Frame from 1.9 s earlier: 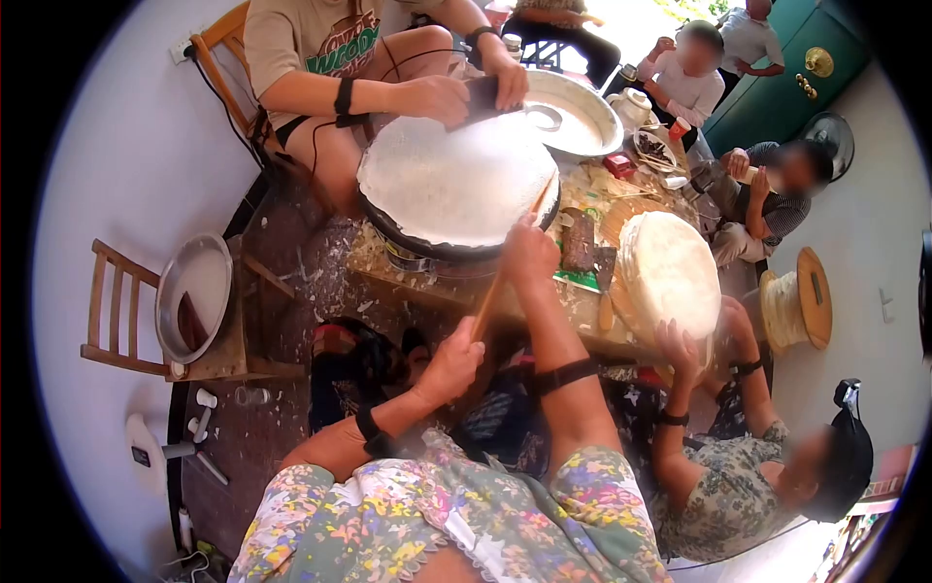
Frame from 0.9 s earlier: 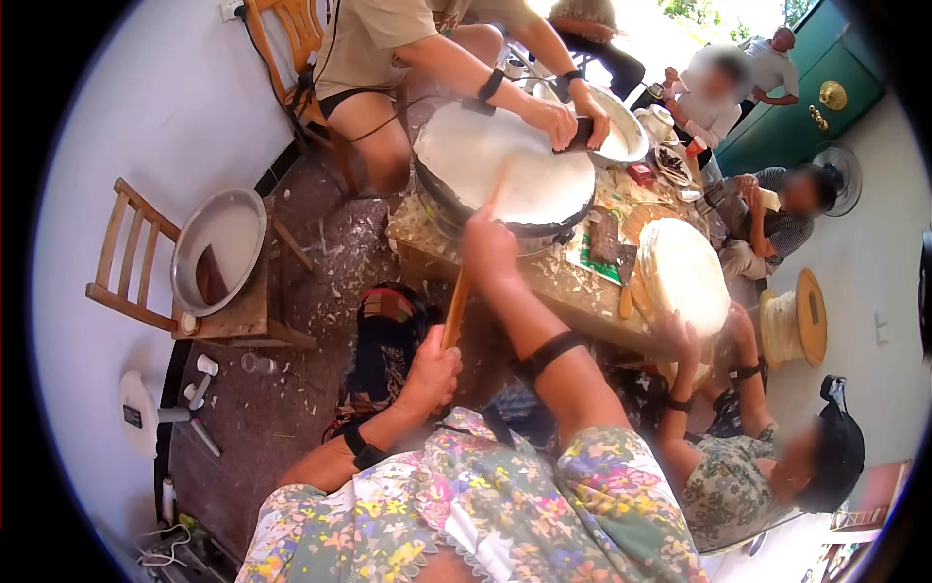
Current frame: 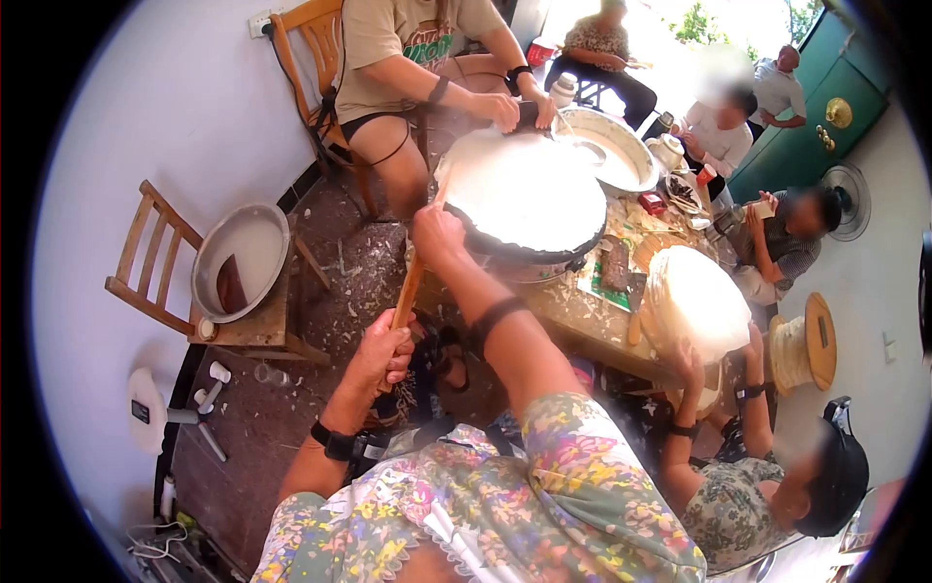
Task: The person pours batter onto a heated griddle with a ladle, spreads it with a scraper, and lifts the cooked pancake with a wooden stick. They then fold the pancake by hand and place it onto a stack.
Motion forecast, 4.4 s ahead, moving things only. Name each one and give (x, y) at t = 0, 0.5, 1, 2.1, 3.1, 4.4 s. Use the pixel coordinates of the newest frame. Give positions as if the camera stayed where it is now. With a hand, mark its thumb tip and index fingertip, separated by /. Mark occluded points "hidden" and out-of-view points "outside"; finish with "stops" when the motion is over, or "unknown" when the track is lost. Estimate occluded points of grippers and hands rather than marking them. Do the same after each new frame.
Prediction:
long flat wooden stick: (415, 270) (381, 253) (409, 264) (485, 298) (557, 216) (604, 326)
left hand: (406, 328)/(411, 317) (325, 334)/(322, 307) (313, 323)/(328, 295) (400, 380)/(416, 341) (516, 249)/(526, 222) (483, 411)/(506, 389)
right hand: (421, 222)/(434, 212) (390, 242)/(409, 207) (421, 264)/(443, 235) (492, 294)/(522, 262) (565, 202)/(581, 195) (665, 286)/(662, 277)

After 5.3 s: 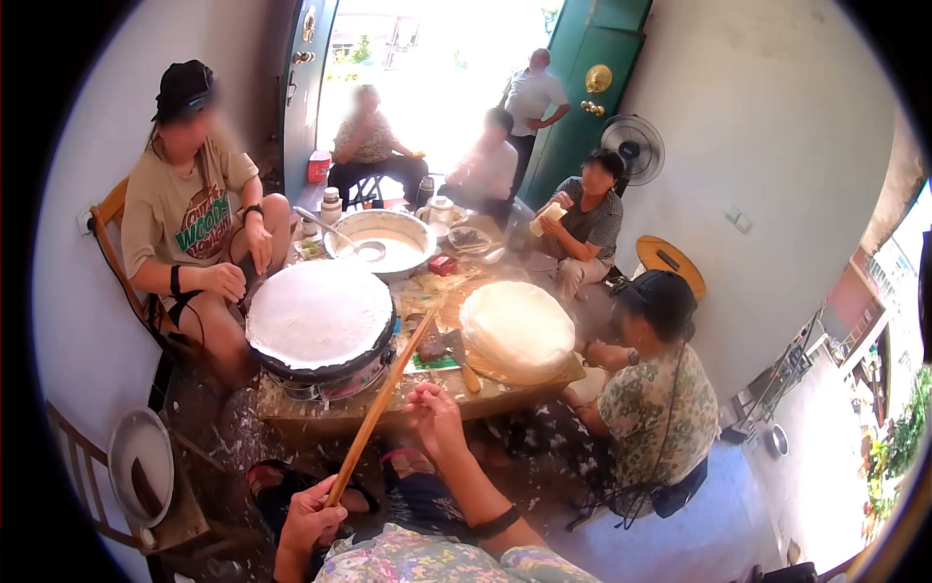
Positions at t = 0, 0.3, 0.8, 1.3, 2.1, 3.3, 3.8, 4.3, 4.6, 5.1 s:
long flat wooden stick: (384, 395) (364, 397) (313, 396) (304, 402) (314, 413) (364, 365) (366, 380) (301, 406) (273, 396) (328, 436)
left hand: (346, 513)/(344, 475) (330, 532)/(322, 490) (300, 550)/(282, 504) (277, 521)/(271, 481) (292, 531)/(281, 495) (333, 492)/(336, 488) (332, 507)/(331, 502) (294, 543)/(283, 530) (266, 527)/(255, 507) (291, 517)/(278, 496)
right hand: (425, 389)/(419, 388) (457, 409)/(449, 419) (435, 425)/(429, 428) (455, 428)/(449, 423) (431, 433)/(427, 426) (435, 346)/(424, 352) (438, 404)/(426, 402) (434, 415)/(420, 412) (388, 406)/(378, 398) (357, 408)/(364, 372)

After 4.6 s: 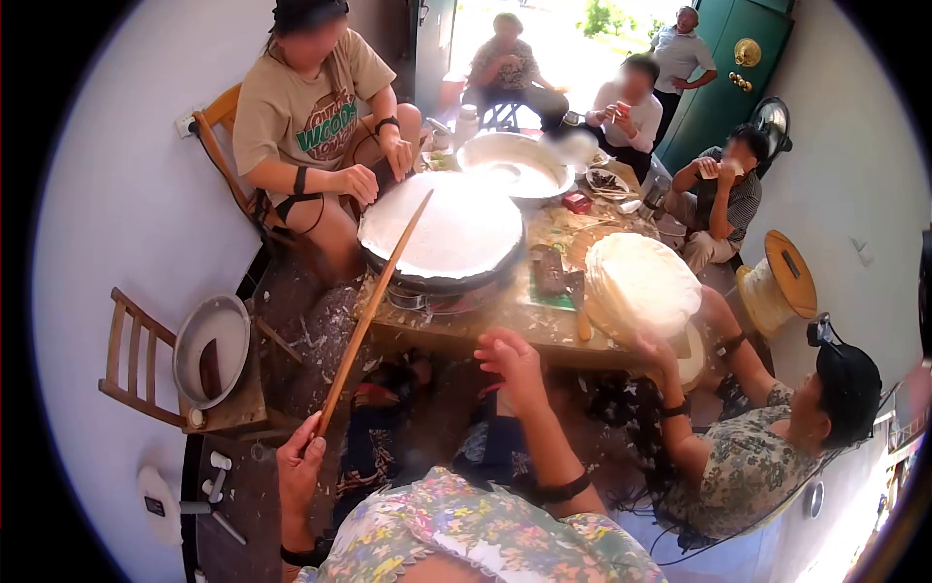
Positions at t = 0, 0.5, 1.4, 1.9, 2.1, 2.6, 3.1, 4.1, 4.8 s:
long flat wooden stick: (371, 306) (422, 360) (419, 341) (451, 354) (458, 369) (445, 402) (420, 374) (533, 384) (512, 342)
left hand: (323, 441)/(318, 417) (354, 435)/(347, 411) (350, 435)/(349, 405) (363, 435)/(362, 405) (367, 438)/(364, 411) (334, 456)/(336, 424) (317, 453)/(305, 426) (420, 442)/(438, 451) (416, 405)/(430, 409)
right hand: (497, 341)/(488, 330) (463, 337)/(482, 300) (431, 341)/(447, 301) (429, 372)/(431, 348) (431, 369)/(451, 369) (527, 338)/(550, 346) (576, 320)/(579, 308) (633, 322)/(616, 314) (572, 301)/(555, 303)

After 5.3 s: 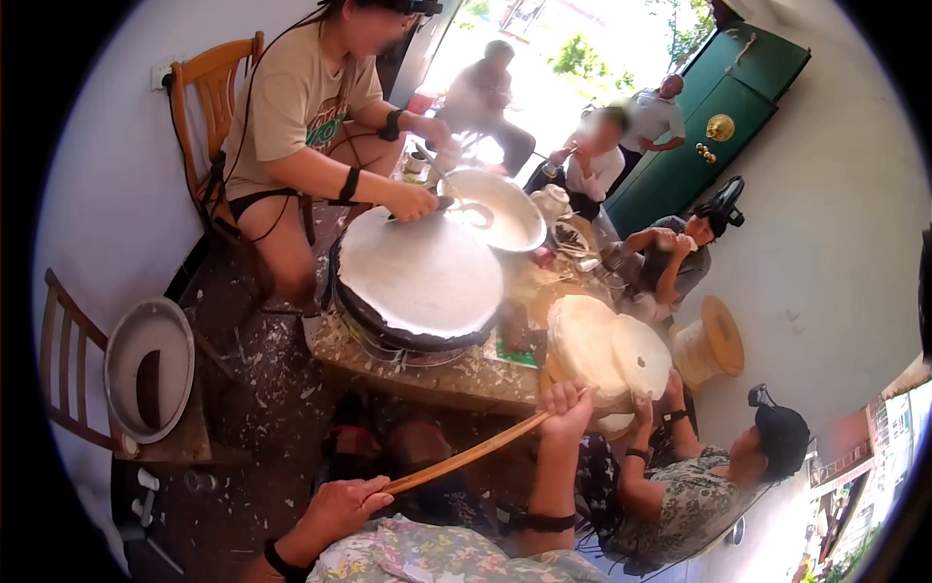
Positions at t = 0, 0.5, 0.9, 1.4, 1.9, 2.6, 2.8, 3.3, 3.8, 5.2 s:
long flat wooden stick: (478, 450) (481, 468) (483, 464) (438, 391) (427, 383) (427, 381) (414, 342) (438, 305) (457, 288) (450, 363)
left hand: (390, 501)/(386, 482) (398, 523)/(394, 497) (400, 527)/(391, 501) (366, 482)/(363, 448) (362, 470)/(358, 440) (366, 467)/(365, 436) (358, 429)/(358, 395) (384, 366)/(394, 335) (410, 324)/(426, 300) (379, 427)/(388, 400)
right hand: (600, 385)/(579, 384) (607, 387)/(594, 392) (600, 382)/(590, 387) (536, 357)/(560, 328) (431, 376)/(441, 335) (435, 370)/(445, 333) (420, 331)/(438, 293) (445, 297)/(466, 270) (470, 277)/(487, 264) (452, 358)/(478, 331)

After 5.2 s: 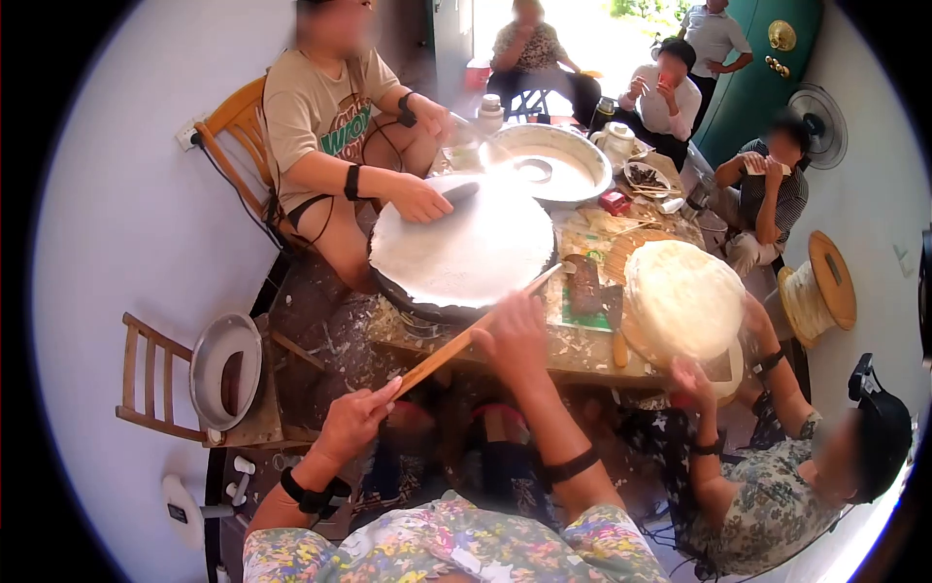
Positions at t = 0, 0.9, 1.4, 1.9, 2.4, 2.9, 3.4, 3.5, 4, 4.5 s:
long flat wooden stick: (467, 337) (444, 386) (440, 387) (356, 389) (307, 335) (305, 292) (307, 294) (304, 297) (234, 328) (207, 379)
large thin white pancake: (463, 242) (463, 242) (463, 242) (463, 242) (463, 242) (463, 242) (454, 238) (455, 238) (460, 232) (458, 209)
left hand: (388, 407)/(396, 380) (365, 480)/(366, 450) (374, 483)/(373, 451) (327, 478)/(320, 449) (277, 418)/(274, 388) (274, 366)/(273, 340) (284, 340)/(287, 319) (281, 342)/(283, 322) (236, 402)/(227, 386) (224, 423)/(212, 414)
right hand: (473, 331)/(506, 298) (444, 404)/(459, 358) (443, 398)/(457, 356) (378, 389)/(381, 343) (331, 336)/(337, 296) (338, 305)/(343, 264) (419, 311)/(413, 274) (428, 306)/(421, 272) (439, 267)/(444, 275) (456, 197)/(470, 197)

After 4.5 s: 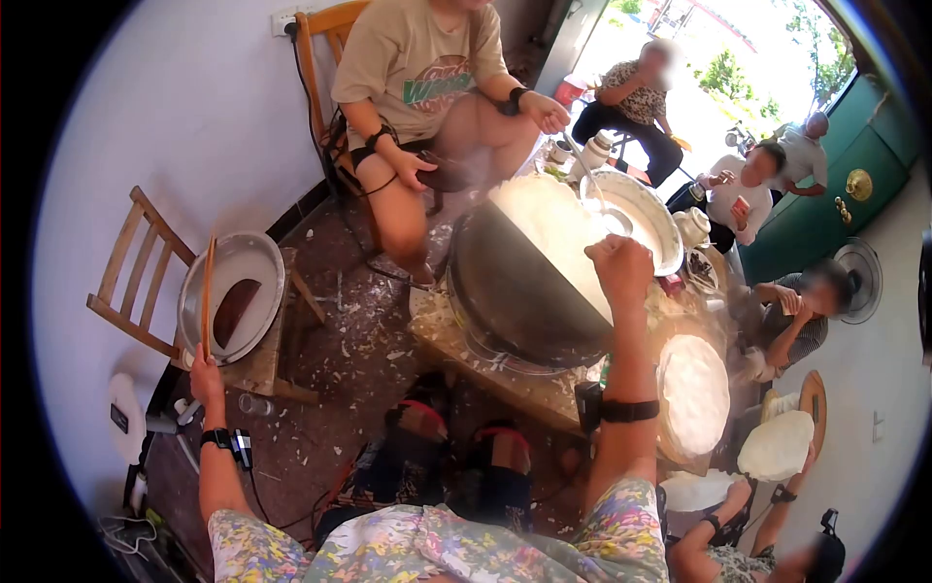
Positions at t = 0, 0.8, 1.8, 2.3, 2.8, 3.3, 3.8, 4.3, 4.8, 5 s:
large thin white pancake: (556, 239) (594, 235) (521, 306) (532, 282) (527, 289) (524, 298) (531, 294) (557, 291) (549, 296) (545, 301)
left hand: (209, 357)/(198, 341) (223, 335)/(205, 316) (447, 280)/(453, 284) (474, 270)/(470, 260) (463, 284)/(447, 270) (458, 291)/(450, 275) (481, 288)/(483, 267) (557, 302)/(554, 255) (560, 318)/(552, 272) (560, 304)/(557, 264)
right hand: (593, 246)/(603, 251) (614, 278)/(615, 289) (603, 361)/(599, 352) (625, 312)/(625, 321) (536, 326)/(562, 291) (504, 273)/(533, 248) (482, 338)/(522, 300) (554, 322)/(543, 316) (570, 338)/(595, 313) (556, 351)/(586, 328)

